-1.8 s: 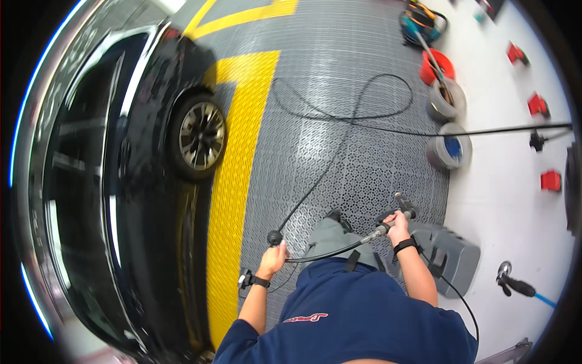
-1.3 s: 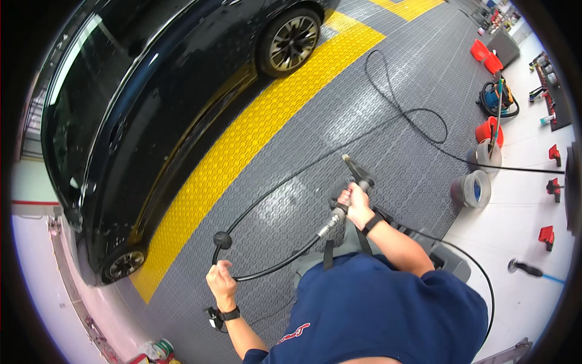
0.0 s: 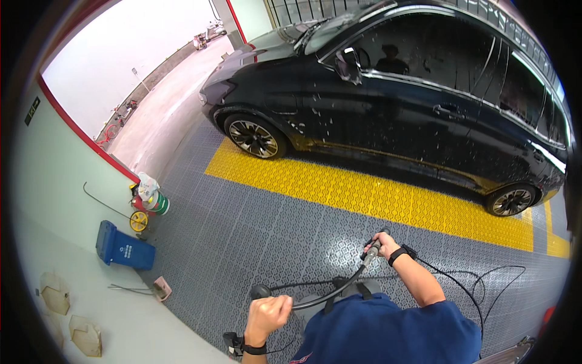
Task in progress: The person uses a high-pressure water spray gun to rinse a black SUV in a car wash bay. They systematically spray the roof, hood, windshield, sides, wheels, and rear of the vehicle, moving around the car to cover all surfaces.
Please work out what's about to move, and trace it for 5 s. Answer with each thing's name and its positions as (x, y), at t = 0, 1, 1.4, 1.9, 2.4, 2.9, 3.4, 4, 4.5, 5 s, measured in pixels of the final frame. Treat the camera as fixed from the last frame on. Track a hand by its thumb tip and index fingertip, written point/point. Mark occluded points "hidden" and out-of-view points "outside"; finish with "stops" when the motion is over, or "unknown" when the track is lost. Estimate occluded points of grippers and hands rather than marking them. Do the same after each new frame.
black pressure washer spray gun: (378, 243) outside outside outside outside outside outside outside (294, 10) (282, 11)
black pressure hose with ball stopper: (320, 299) (378, 230) (454, 192) (484, 192) (388, 223) (331, 204) (345, 173) (380, 138) (373, 125) (336, 117)
left hand: (291, 299)/(285, 305) (308, 285)/(327, 270) (362, 241)/(379, 225) (354, 222)/(354, 225) (258, 179)/(258, 186) (233, 176)/(233, 181) (241, 184)/(242, 183) (275, 162)/(276, 161) (280, 145)/(282, 147) (264, 137)/(264, 138)
right hand: (374, 237)/(372, 239) outside outside outside (338, 1)/outside (300, 3)/(301, 0) (295, 6)/(295, 5) outside (303, 15)/(304, 15) (289, 15)/(288, 14)

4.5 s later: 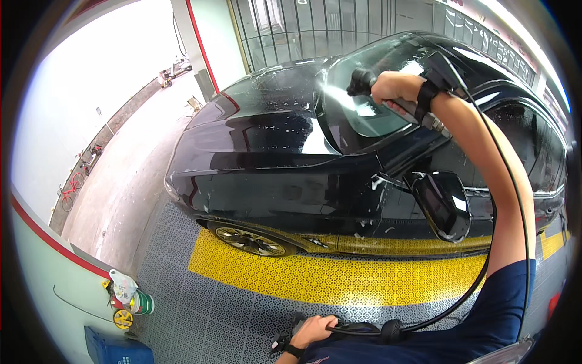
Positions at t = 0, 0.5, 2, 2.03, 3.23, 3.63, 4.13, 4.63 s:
black pressure washer spray gun: (364, 83) (325, 73) (322, 80) (320, 79) (354, 53) (427, 24) (355, 44) (344, 49)
black pressure hose with ball stopper: (459, 303) (424, 303) (372, 244) (372, 243) (356, 257) (422, 265) (350, 264) (368, 192)
left hand: (334, 323)/(333, 322) (299, 302)/(299, 303) (340, 257)/(347, 254) (341, 257)/(347, 254) (325, 262)/(336, 258) (330, 259)/(336, 257) (314, 266)/(325, 261) (270, 269)/(275, 260)
right hand: (383, 99)/(388, 102) (343, 87)/(344, 85) (329, 89)/(331, 86) (328, 89)/(330, 87) (364, 58)/(367, 60) (436, 34)/(440, 38) (362, 54)/(366, 52) (339, 55)/(344, 57)

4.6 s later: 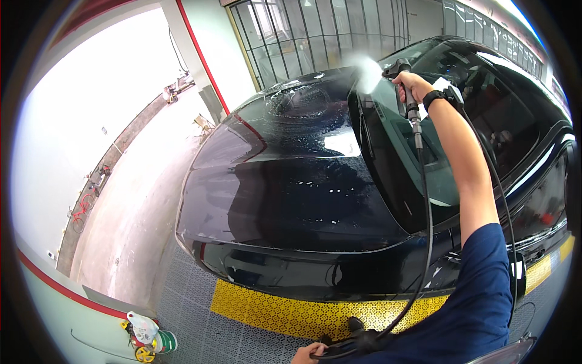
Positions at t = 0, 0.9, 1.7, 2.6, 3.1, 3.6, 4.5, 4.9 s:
black pressure washer spray gun: (400, 71) (389, 85) (373, 73) (507, 53) hidden hidden outside outside
black pressure hose with ball stopper: (426, 264) (401, 250) (443, 241) (476, 331) outside hidden outside outside
left hand: (318, 354)/(323, 346) (306, 341)/(313, 341) (331, 341)/(336, 334) (338, 354)/(342, 350) outside outside outside outside
right hand: (393, 80)/(400, 83) (376, 88)/(382, 90) (377, 84)/(383, 82) (510, 71)/(519, 76) unknown

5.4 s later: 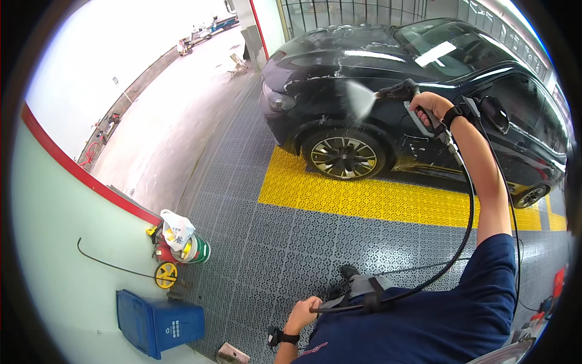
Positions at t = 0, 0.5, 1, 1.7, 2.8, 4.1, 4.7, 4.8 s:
black pressure washer spray gun: (406, 91) (356, 108) (324, 147) (479, 143) (453, 192) (357, 167) (380, 173) (380, 174)
black pressure hose with ball stopper: (447, 268) (437, 256) (424, 251) (465, 274) (448, 315) (415, 265) (360, 242) (358, 239)
left hand: (319, 300)/(320, 301) (336, 286)/(337, 283) (350, 289)/(350, 286) (364, 253)/(362, 255) (354, 280)/(358, 277) (325, 288)/(328, 283) (328, 238)/(332, 234) (328, 234)/(332, 231)
right hand: (411, 107)/(420, 107) (367, 122)/(373, 124) (335, 152)/(341, 155) (478, 156)/(481, 160) (458, 206)/(458, 212) (367, 174)/(372, 178) (386, 180)/(389, 184) (387, 181)/(389, 184)

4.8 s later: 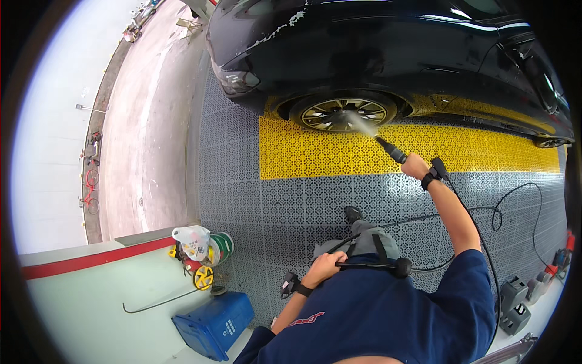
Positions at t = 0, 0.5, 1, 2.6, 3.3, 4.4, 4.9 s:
black pressure washer spray gun: (396, 154) (372, 161) (318, 0) (179, 65) outside hidden (367, 58)
black pressure hose with ball stopper: (373, 266) (348, 248) (430, 259) (368, 234) (314, 228) (453, 260) (350, 339)
left hand: (339, 264)/(343, 258) (318, 243)/(321, 239) (294, 231)/(293, 227) (282, 216)/(281, 212) (290, 209)/(290, 204) (307, 159)/(310, 157) (281, 202)/(282, 201)
right hand: (406, 164)/(409, 165) (386, 173)/(388, 172) (335, 29)/(344, 30) (195, 68)/(201, 67) outside outside (356, 110)/(364, 111)

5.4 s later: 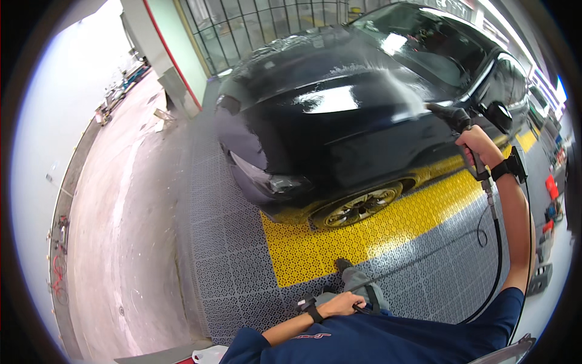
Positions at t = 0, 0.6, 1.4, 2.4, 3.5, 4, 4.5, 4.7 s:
black pressure washer spray gun: (457, 119) (381, 58) (330, 28) (262, 54) (219, 117) (406, 86) (511, 169) (511, 193)
black pressure hose with ball stopper: (491, 293) (380, 276) (381, 240) (359, 244) (377, 229) (425, 269) (460, 309) (464, 332)
left hand: (361, 306)/(361, 305) (369, 277)/(366, 275) (368, 250)/(368, 246) (341, 257)/(334, 254) (278, 292)/(274, 291) (312, 291)/(314, 288) (355, 305)/(358, 302) (354, 310)/(355, 308)
right hand: (456, 142)/(463, 145) (390, 74)/(396, 72) (338, 39)/(343, 37) (275, 61)/(279, 55) (234, 123)/(242, 122) (411, 103)/(416, 111) (510, 187)/(510, 194) (507, 213)/(509, 219)

